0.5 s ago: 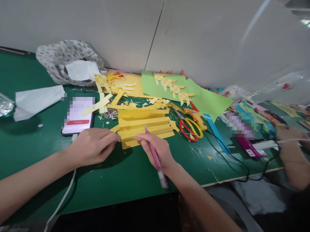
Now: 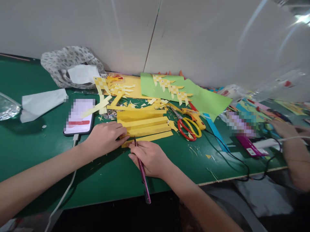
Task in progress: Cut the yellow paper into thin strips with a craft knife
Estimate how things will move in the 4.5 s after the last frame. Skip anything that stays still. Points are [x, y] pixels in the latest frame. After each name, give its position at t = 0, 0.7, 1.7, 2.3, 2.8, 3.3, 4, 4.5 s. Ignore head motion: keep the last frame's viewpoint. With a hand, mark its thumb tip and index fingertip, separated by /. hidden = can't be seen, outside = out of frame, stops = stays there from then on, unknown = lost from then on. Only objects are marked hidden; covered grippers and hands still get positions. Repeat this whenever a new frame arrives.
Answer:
pink craft knife: [142, 170] [141, 172] [165, 133] [183, 137] [168, 161] [178, 159] [164, 147] [154, 150]
pleated yellow paper sheet: [143, 123] [143, 122] [142, 113] [153, 96] [149, 124] [152, 134] stops
left hand: [128, 135]/[121, 137] [123, 136]/[118, 138] [128, 141]/[130, 142] [121, 136]/[122, 134] [126, 132]/[127, 131] [127, 143]/[126, 145] [123, 142]/[123, 144] [122, 143]/[124, 145]
right hand: [131, 155]/[128, 152] [129, 159]/[126, 157] [150, 121]/[167, 124] [170, 124]/[177, 129] [163, 147]/[159, 152] [158, 141]/[152, 151] [141, 142]/[147, 151] [135, 145]/[141, 147]

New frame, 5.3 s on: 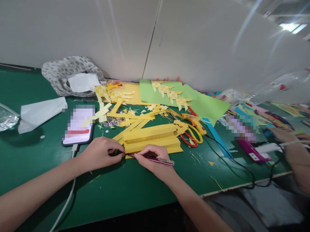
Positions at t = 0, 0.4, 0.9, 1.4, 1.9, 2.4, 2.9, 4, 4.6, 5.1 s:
pink craft knife: [152, 159] [152, 159] [172, 157] [153, 160] [163, 159] [170, 159] [151, 159] [160, 158] [174, 157] [169, 159]
right hand: [135, 155]/[138, 159] [135, 155]/[137, 158] [154, 153]/[157, 156] [135, 156]/[136, 160] [147, 155]/[149, 158] [153, 154]/[155, 157] [136, 157]/[137, 159] [145, 155]/[146, 157] [158, 153]/[160, 156] [153, 154]/[155, 158]

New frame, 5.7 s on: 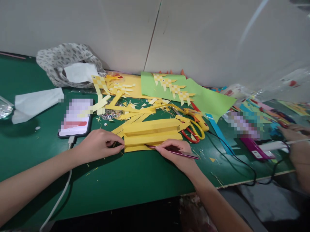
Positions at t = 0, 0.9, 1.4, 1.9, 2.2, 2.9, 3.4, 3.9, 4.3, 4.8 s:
pink craft knife: [172, 152] [152, 154] [159, 154] [154, 153] [157, 154] [157, 152] [167, 153] [172, 152] [165, 149] [170, 147]
pleated yellow paper sheet: [152, 135] [151, 134] [151, 134] [151, 134] [152, 134] [151, 135] [152, 135] [150, 136] [147, 135] [140, 136]
left hand: [122, 146]/[123, 146] [122, 145]/[123, 147] [121, 145]/[122, 146] [122, 146]/[122, 147] [121, 145]/[122, 147] [121, 145]/[122, 146] [121, 146]/[122, 145] [116, 142]/[112, 147] [124, 145]/[129, 138] [118, 144]/[121, 144]
right hand: [156, 147]/[158, 151] [136, 150]/[138, 153] [141, 150]/[144, 152] [138, 149]/[140, 151] [140, 149]/[142, 152] [140, 149]/[143, 151] [150, 149]/[153, 151] [155, 147]/[159, 151] [146, 146]/[151, 149] [150, 144]/[155, 148]

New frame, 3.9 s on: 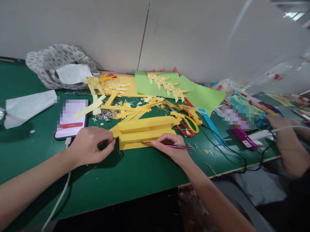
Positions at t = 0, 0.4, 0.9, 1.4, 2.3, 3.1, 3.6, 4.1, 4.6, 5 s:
pink craft knife: [168, 146] [161, 144] [166, 141] [162, 147] [177, 146] [163, 148] [160, 147] [174, 146] [163, 148] [178, 145]
pleated yellow paper sheet: [147, 132] [143, 132] [137, 133] [135, 133] [137, 134] [138, 134] stops
left hand: [113, 140]/[110, 145] [122, 143]/[127, 136] [116, 141]/[119, 142] [124, 145]/[130, 140] [123, 145]/[130, 141] [122, 144]/[128, 144] [127, 146]/[134, 139] stops
right hand: [152, 142]/[156, 146] [143, 142]/[148, 145] [147, 139]/[152, 143] [145, 144]/[149, 148] [161, 143]/[164, 145] [147, 145]/[151, 148] [146, 147]/[148, 148] [160, 143]/[162, 145] [148, 146]/[150, 148] [163, 142]/[166, 145]

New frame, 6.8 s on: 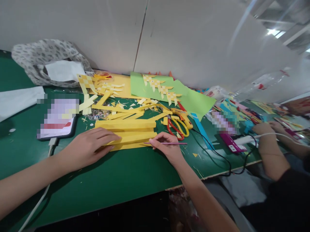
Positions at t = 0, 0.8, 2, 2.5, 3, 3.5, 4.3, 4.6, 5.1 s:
pink craft knife: [166, 143] [164, 141] [166, 140] [164, 141] [165, 141] [171, 138] [174, 138] [170, 138] [170, 138]
right hand: [151, 139]/[153, 142] [148, 141]/[152, 142] [150, 140]/[153, 142] [149, 140]/[152, 142] [150, 139]/[153, 142] [155, 138]/[158, 140] stops

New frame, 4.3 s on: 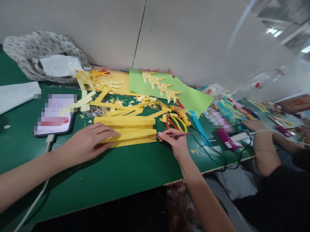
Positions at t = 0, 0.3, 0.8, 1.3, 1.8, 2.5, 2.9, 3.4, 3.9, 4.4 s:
pink craft knife: [172, 135] [169, 135] [169, 135] [169, 135] [179, 134] [163, 135] [169, 135] [185, 135] [163, 135] [176, 134]
right hand: [158, 133]/[160, 136] [155, 134]/[157, 137] [156, 134]/[159, 137] [157, 134]/[159, 137] [166, 132]/[168, 135] [150, 135]/[152, 137] [155, 134]/[158, 136] [169, 133]/[171, 135] [150, 135]/[153, 137] [162, 133]/[164, 135]

